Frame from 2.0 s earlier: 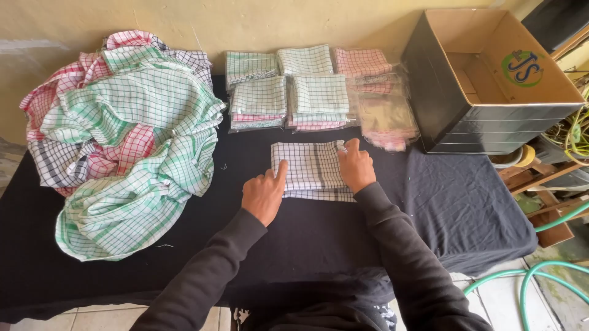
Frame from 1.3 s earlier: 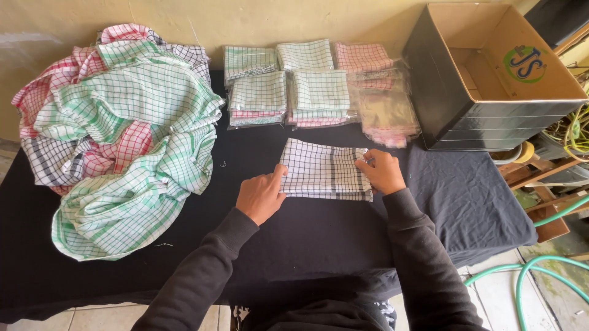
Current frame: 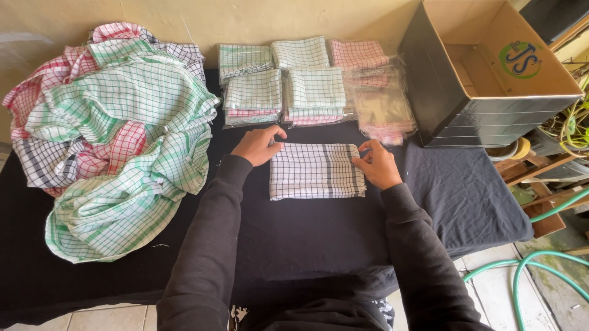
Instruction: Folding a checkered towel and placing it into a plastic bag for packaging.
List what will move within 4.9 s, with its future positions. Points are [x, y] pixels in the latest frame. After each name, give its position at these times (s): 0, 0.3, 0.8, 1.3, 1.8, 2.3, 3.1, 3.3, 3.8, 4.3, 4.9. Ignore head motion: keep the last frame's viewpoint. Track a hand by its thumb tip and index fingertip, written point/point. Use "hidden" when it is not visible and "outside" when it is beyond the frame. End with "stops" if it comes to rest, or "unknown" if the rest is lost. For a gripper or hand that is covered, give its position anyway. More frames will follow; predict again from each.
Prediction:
left hand: [279, 145]/[283, 139] [281, 149]/[286, 135] [303, 186]/[293, 156] [283, 158]/[274, 146] [279, 150]/[272, 141] [282, 153]/[277, 145] [291, 153]/[296, 149] [310, 178]/[311, 158] [305, 166]/[298, 145] [285, 156]/[271, 149] [309, 137]/[306, 124]
right hand: [356, 161]/[362, 152] [353, 153]/[354, 143] [319, 176]/[324, 152] [333, 168]/[338, 144] [278, 229]/[265, 199] [336, 163]/[331, 145] [333, 163]/[328, 150] [324, 183]/[327, 159] [337, 167]/[339, 147] [347, 155]/[344, 137] [303, 160]/[309, 150]

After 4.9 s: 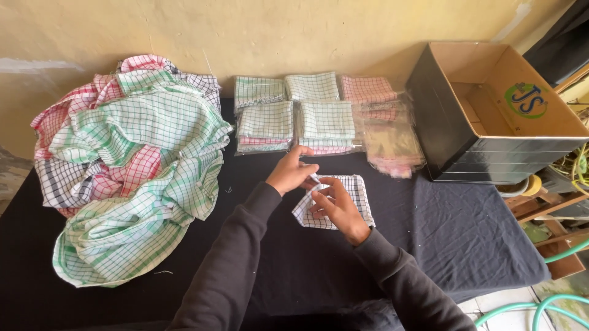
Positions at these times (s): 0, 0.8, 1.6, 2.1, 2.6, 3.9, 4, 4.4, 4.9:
black-and-white checkered towel: [335, 201] [337, 196] [345, 198] [351, 199] [350, 200] [351, 202] [350, 203] [324, 189] [323, 191]
left hand: [319, 169]/[316, 156] [346, 220]/[338, 188] [329, 223]/[334, 217] [333, 225]/[336, 217] [338, 230]/[351, 223] [345, 184]/[327, 180] [345, 185]/[330, 177] [312, 171]/[302, 152] [339, 206]/[337, 182]
right hand: [312, 192]/[318, 181] [339, 186]/[335, 185] [349, 198]/[356, 183] [364, 202]/[377, 178] [360, 202]/[364, 190] [385, 173]/[381, 166] [384, 174]/[381, 167] [382, 177]/[380, 168] [379, 156]/[383, 144]

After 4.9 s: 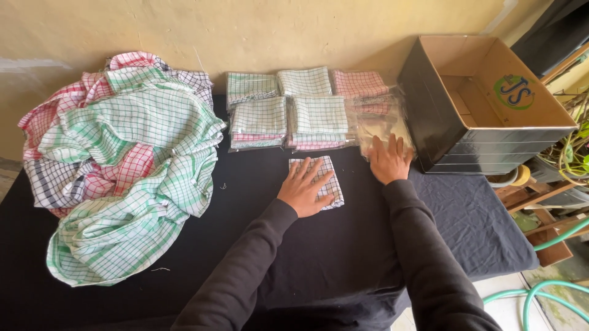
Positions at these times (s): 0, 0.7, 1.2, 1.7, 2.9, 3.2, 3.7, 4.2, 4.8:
clear plastic bag: hidden [383, 130] [383, 133] [383, 135] [325, 171] [315, 170] [313, 168] stops
left hand: [333, 197]/[331, 174] [318, 175]/[318, 163] [315, 175]/[316, 166] [312, 176]/[315, 166] [295, 158]/[291, 152] [282, 152]/[279, 152] [291, 156]/[289, 154] stops
right hand: [372, 148]/[376, 137] [386, 152]/[387, 137] [387, 157]/[389, 132] [406, 141]/[404, 129] [365, 146]/[342, 157] [356, 165]/[343, 145] [344, 160]/[344, 161] [347, 161]/[349, 160] [352, 157]/[361, 144]

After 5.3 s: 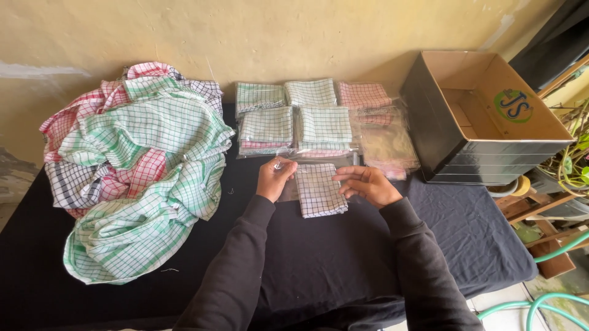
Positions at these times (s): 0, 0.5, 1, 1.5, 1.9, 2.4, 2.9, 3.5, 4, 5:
left hand: [297, 164]/[294, 166] [301, 167]/[301, 168] [296, 168]/[291, 155] [288, 166]/[282, 149] [288, 166]/[289, 162] [282, 155]/[291, 162] [283, 160]/[290, 162] [284, 160]/[287, 164] [257, 145]/[293, 158] [286, 162]/[284, 160]
right hand: [349, 183]/[338, 172] [335, 185]/[327, 173] [330, 185]/[322, 173] [323, 192]/[316, 186] [328, 186]/[324, 168] [323, 191]/[325, 162] [338, 180]/[336, 155] [338, 181]/[338, 153] [340, 179]/[328, 171] [318, 195]/[318, 168]

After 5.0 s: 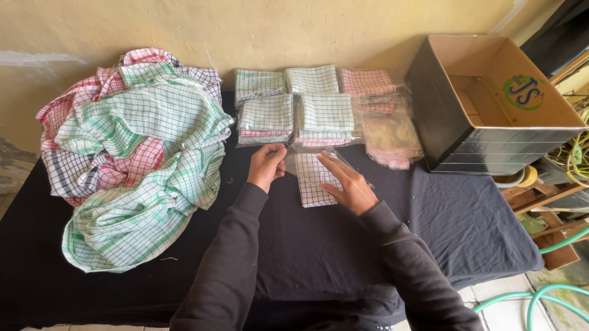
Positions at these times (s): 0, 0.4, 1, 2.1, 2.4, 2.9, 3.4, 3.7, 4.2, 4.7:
black-and-white checkered towel: [321, 180] [321, 180] [321, 180] [321, 177] [321, 178] [323, 180] [337, 183] [312, 188] [313, 178] [311, 177]
clear plastic bag: [320, 166] [320, 158] [296, 158] [269, 152] [268, 155] [268, 156] [262, 157] [259, 149] [266, 122] [280, 122]
left hand: [286, 151]/[284, 149] [271, 142]/[288, 133] [294, 148]/[281, 133] [262, 137]/[248, 119] [264, 139]/[251, 119] [259, 141]/[250, 119] [240, 135]/[231, 123] [241, 135]/[240, 119] [271, 140]/[271, 119] [289, 150]/[285, 123]
right hand: [318, 185]/[318, 156] [319, 176]/[332, 140] [324, 175]/[315, 168] [317, 170]/[339, 152] [313, 165]/[328, 153] [313, 169]/[317, 163] [327, 164]/[329, 157] [304, 167]/[308, 157] [315, 153]/[325, 140] [330, 147]/[328, 140]

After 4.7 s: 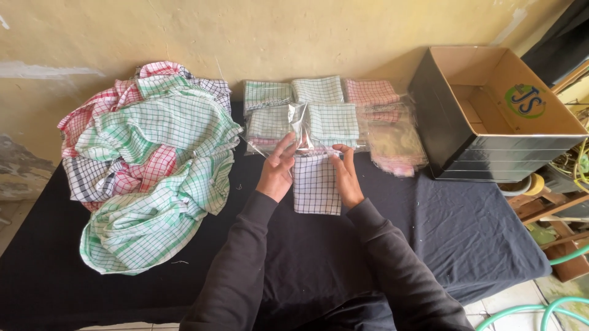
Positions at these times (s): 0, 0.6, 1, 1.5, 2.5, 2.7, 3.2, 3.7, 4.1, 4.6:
black-and-white checkered towel: [317, 184] [313, 182] [313, 184] [316, 182] [312, 176] [307, 171] [307, 168] [303, 164] [304, 162] [300, 167]
clear plastic bag: [287, 131] [293, 136] [298, 136] [296, 139] [295, 139] [284, 138] [285, 138] [286, 138] [288, 141] [291, 148]
left hand: [296, 158]/[292, 132] [301, 159]/[297, 137] [307, 162]/[299, 135] [312, 167]/[300, 139] [312, 163]/[310, 146] [295, 160]/[294, 150] [296, 152]/[299, 147] [295, 151]/[299, 142] [297, 151]/[302, 145] [285, 146]/[291, 143]
right hand: [335, 155]/[333, 148] [327, 159]/[329, 148] [332, 158]/[335, 142] [329, 155]/[334, 143] [327, 163]/[335, 147] [323, 165]/[330, 148] [327, 160]/[333, 149] [326, 160]/[335, 148] [322, 166]/[334, 153] [319, 165]/[324, 155]

